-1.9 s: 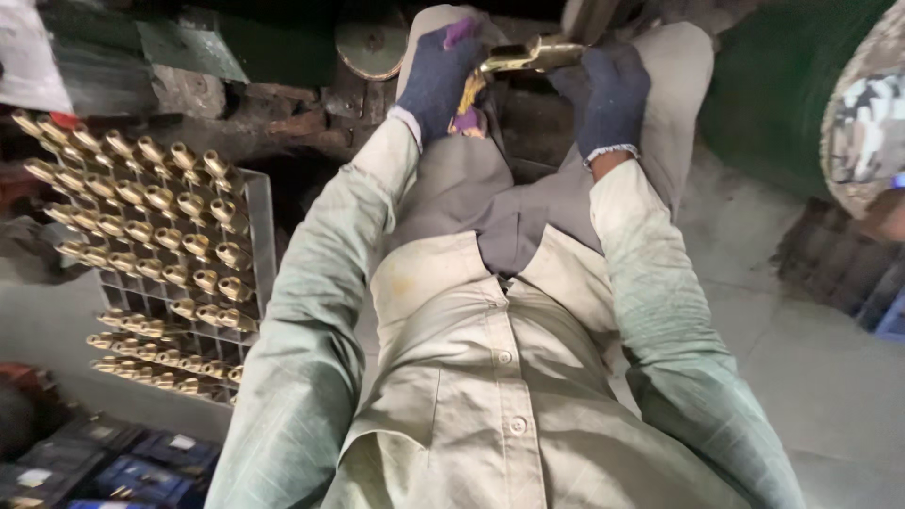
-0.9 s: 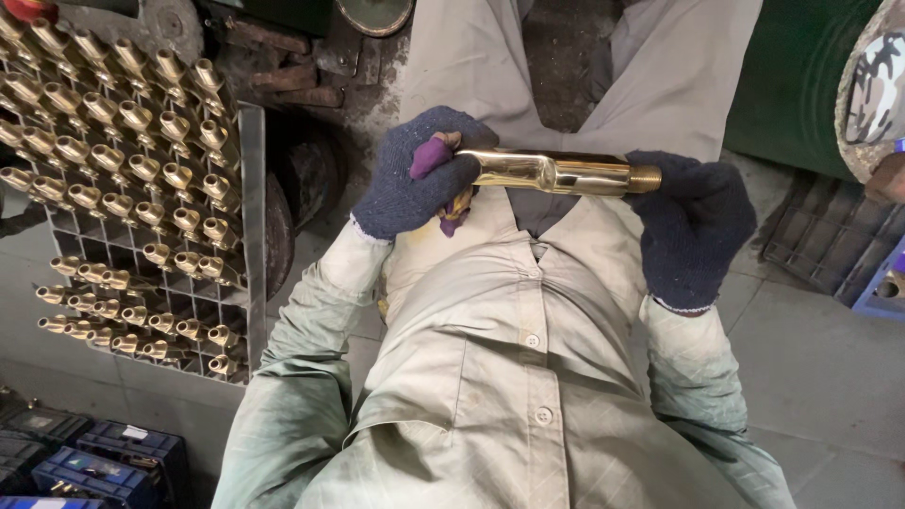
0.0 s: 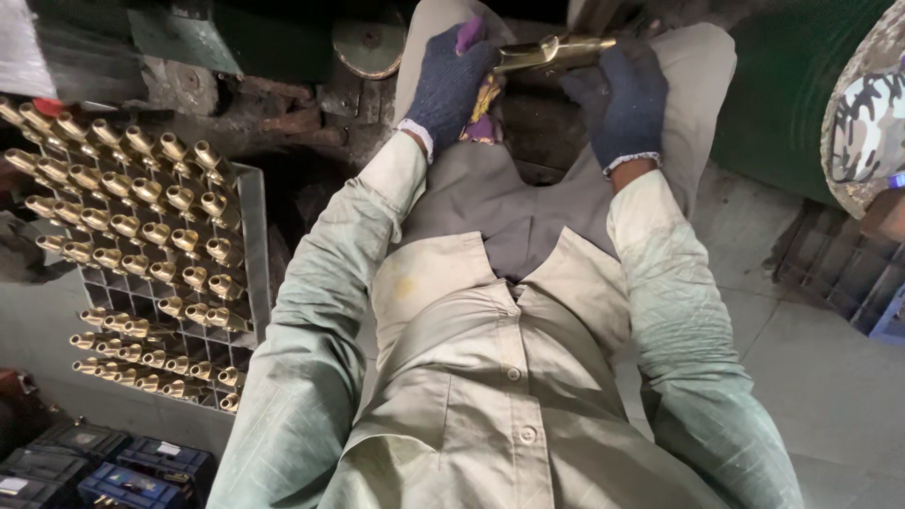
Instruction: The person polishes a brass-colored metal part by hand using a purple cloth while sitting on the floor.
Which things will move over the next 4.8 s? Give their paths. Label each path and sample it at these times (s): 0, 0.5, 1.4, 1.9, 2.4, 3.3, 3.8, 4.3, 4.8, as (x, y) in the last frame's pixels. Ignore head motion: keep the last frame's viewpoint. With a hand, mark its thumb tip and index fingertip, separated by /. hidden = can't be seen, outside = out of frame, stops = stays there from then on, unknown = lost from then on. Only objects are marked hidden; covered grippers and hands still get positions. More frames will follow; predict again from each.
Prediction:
brass faucet body: (549, 52) (542, 62) (530, 57) (554, 182) (526, 225) (530, 191) (567, 53) (561, 43) (573, 53)
purple and yellow cloth: (481, 93) (477, 102) (471, 93) (456, 204) (427, 231) (442, 198) (489, 79) (488, 75) (498, 81)
left hand: (492, 50)/(489, 58) (483, 62)/(475, 72) (480, 47)/(477, 55) (475, 175)/(482, 163) (445, 211)/(453, 199) (456, 175)/(464, 164) (508, 34)/(497, 42) (503, 24)/(500, 36) (516, 23)/(511, 34)
right hand: (569, 80)/(594, 57) (604, 58)/(600, 50) (589, 49)/(589, 34) (625, 202)/(635, 190) (602, 241)/(619, 240) (606, 214)/(622, 204) (638, 86)/(641, 72) (629, 74)/(633, 60) (639, 76)/(642, 64)

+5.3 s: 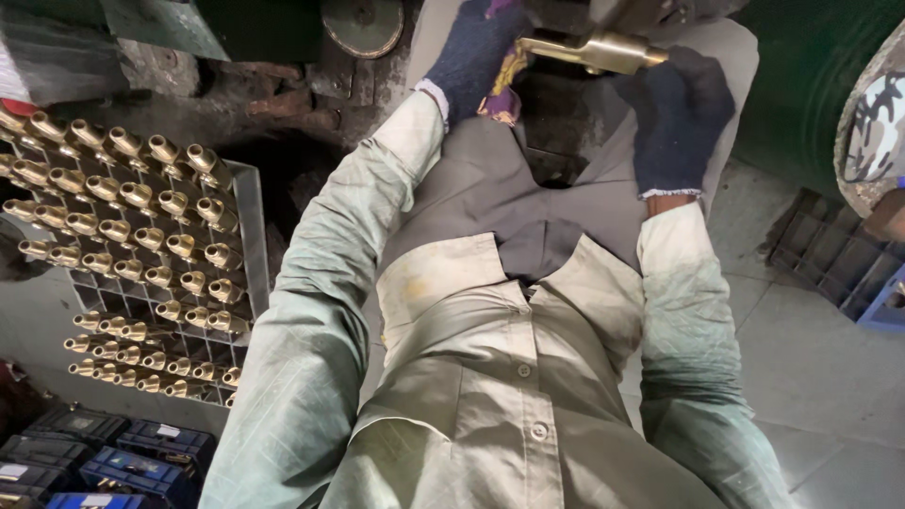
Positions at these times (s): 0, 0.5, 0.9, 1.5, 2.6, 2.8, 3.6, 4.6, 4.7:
brass faucet body: (588, 51) (585, 54) (558, 49) (561, 51) (565, 63) (551, 56) (540, 239) (552, 242) (552, 243)
purple and yellow cloth: (505, 76) (500, 81) (473, 81) (467, 83) (464, 85) (452, 75) (496, 300) (514, 298) (515, 298)
left hand: (526, 26)/(528, 19) (527, 33)/(528, 25) (501, 63)/(503, 43) (498, 79)/(510, 42) (493, 78)/(510, 52) (487, 68)/(501, 44) (521, 305)/(530, 277) (532, 310)/(532, 275) (533, 309)/(532, 276)
right hand: (655, 71)/(664, 59) (651, 70)/(659, 59) (632, 64)/(637, 54) (629, 68)/(635, 58) (629, 72)/(633, 67) (615, 65)/(619, 65) (579, 166)/(582, 163) (588, 179)/(585, 172) (585, 180)/(584, 171)

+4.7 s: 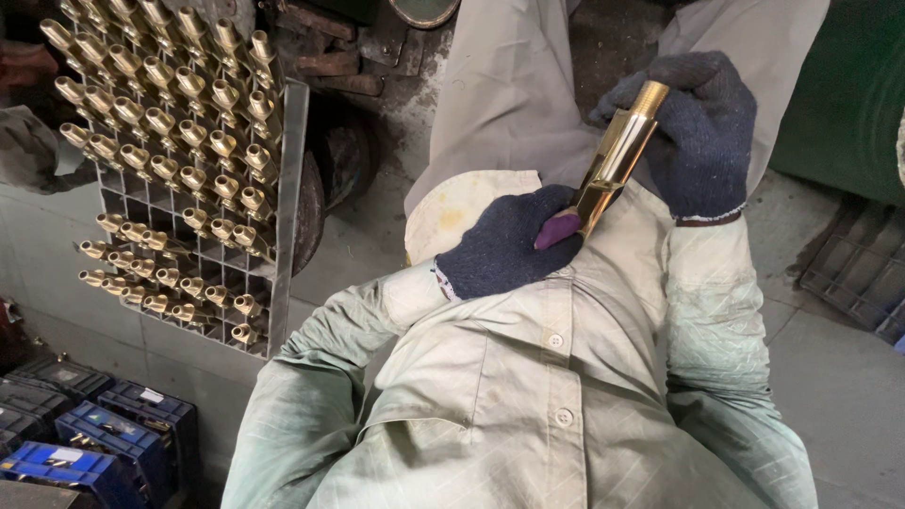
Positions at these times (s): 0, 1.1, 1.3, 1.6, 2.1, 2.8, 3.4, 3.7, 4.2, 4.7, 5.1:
brass faucet body: (608, 170) (610, 145) (635, 132) (657, 144) (638, 155) (672, 46) (681, 25) (677, 28) (677, 14) (635, 169) (629, 175)
purple and yellow cloth: (559, 230) (546, 232) (554, 234) (544, 170) (587, 147) (624, 70) (643, 48) (638, 57) (626, 48) (568, 170) (561, 179)
left hand: (578, 242)/(579, 209) (575, 228)/(587, 219) (593, 218)/(597, 213) (573, 154)/(574, 150) (611, 96)/(632, 79) outside/(655, 25) outside/(684, 2) outside outside/(660, 7) (586, 138)/(607, 77) (578, 143)/(595, 90)
right hand: (653, 100)/(653, 92) (584, 203)/(584, 141) (598, 192)/(586, 153) (621, 195)/(620, 174) (596, 233)/(654, 159) (668, 63)/(682, 62) (675, 32)/(694, 37) (679, 26)/(692, 33) (678, 20)/(696, 38) (636, 222)/(651, 181) (632, 231)/(651, 187)

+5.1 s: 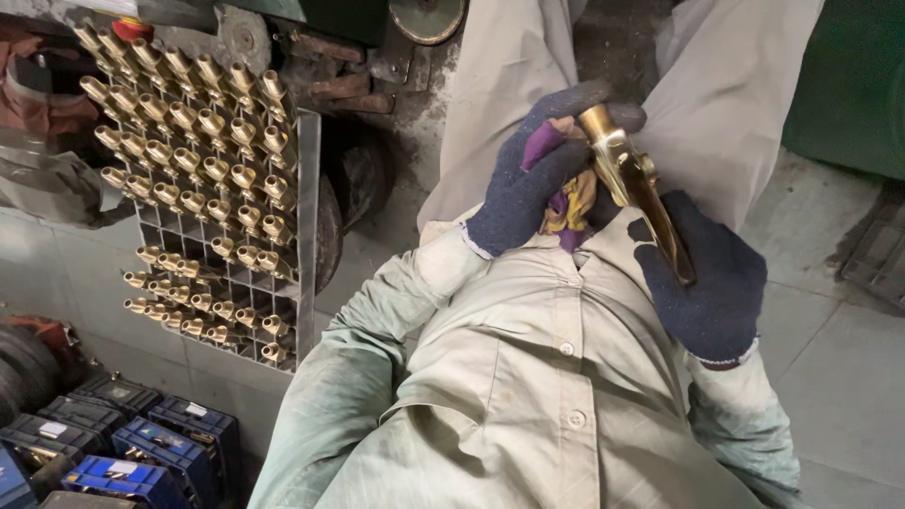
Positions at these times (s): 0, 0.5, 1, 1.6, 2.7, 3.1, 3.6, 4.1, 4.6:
brass faucet body: (633, 184) (647, 183) (659, 194) (650, 190) (652, 193) (666, 193) (681, 95) (699, 3) (700, 11)
purple and yellow cloth: (566, 191) (571, 187) (582, 177) (576, 176) (581, 179) (583, 196) (577, 127) (614, 58) (624, 54)
left hand: (580, 155)/(594, 101) (583, 149)/(600, 98) (602, 134)/(626, 99) (600, 132)/(617, 97) (602, 136)/(628, 101) (604, 156)/(627, 119) (602, 75)/(607, 84) outside/(629, 2) outside
right hand: (639, 240)/(656, 195) (664, 236)/(689, 196) (648, 271)/(681, 195) (644, 258)/(675, 198) (665, 261)/(663, 203) (673, 227)/(725, 194) (704, 105)/(732, 90) (720, 23)/outside (734, 27)/outside

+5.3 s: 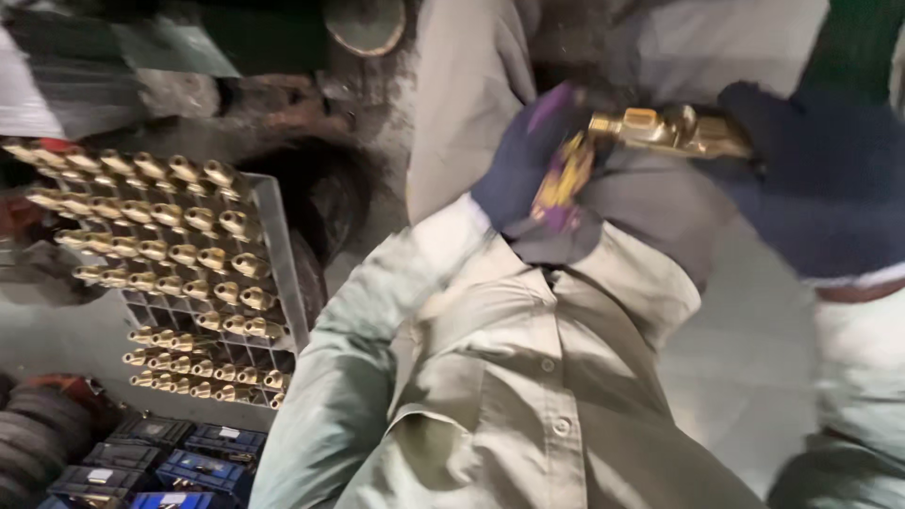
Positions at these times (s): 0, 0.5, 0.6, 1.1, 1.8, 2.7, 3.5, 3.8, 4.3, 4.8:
brass faucet body: (676, 133) (625, 224) (628, 226) (630, 231) (626, 102) (658, 9) (647, 222) (635, 227) (624, 241) (606, 169)
purple and yellow cloth: (564, 167) (558, 193) (566, 187) (573, 187) (537, 141) (584, 52) (553, 205) (524, 204) (539, 228) (531, 171)
left hand: (578, 104)/(596, 106) (591, 167)/(607, 153) (607, 158)/(616, 149) (617, 156)/(625, 145) (553, 93)/(556, 99) outside (544, 144)/(574, 154) (505, 142)/(527, 172) (546, 183)/(570, 172) (550, 114)/(554, 126)
right hand: (691, 156)/(734, 121) (606, 296)/(664, 226) (600, 307)/(665, 226) (592, 308)/(665, 224) (648, 113)/(669, 79) (671, 48)/(699, 17) (638, 274)/(694, 224) (629, 277)/(679, 228) (621, 288)/(664, 238) (603, 211)/(628, 162)

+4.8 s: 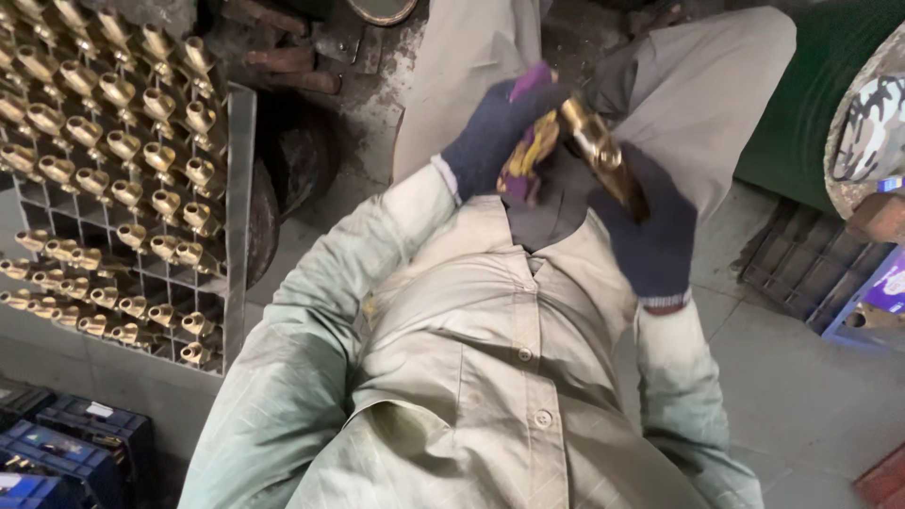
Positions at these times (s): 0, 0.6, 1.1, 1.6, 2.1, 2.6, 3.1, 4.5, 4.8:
brass faucet body: (602, 153) (622, 29) (621, 30) (624, 34) (634, 26) (604, 208) (604, 204) (673, 138) (656, 179)
purple and yellow cloth: (529, 144) (571, 38) (573, 40) (576, 47) (579, 37) (526, 183) (505, 162) (579, 115) (532, 155)
left hand: (561, 89)/(559, 105) outside/(590, 6) outside outside outside/(615, 3) (561, 141)/(571, 141) (522, 131)/(540, 134) (588, 41)/(603, 70) (512, 99)/(537, 104)
right hand: (591, 194)/(624, 148) (629, 66)/(622, 55) (623, 72)/(623, 56) (628, 70)/(628, 54) (636, 70)/(633, 50) (597, 233)/(631, 193) (597, 227)/(636, 186) (663, 179)/(695, 156) (640, 211)/(686, 183)

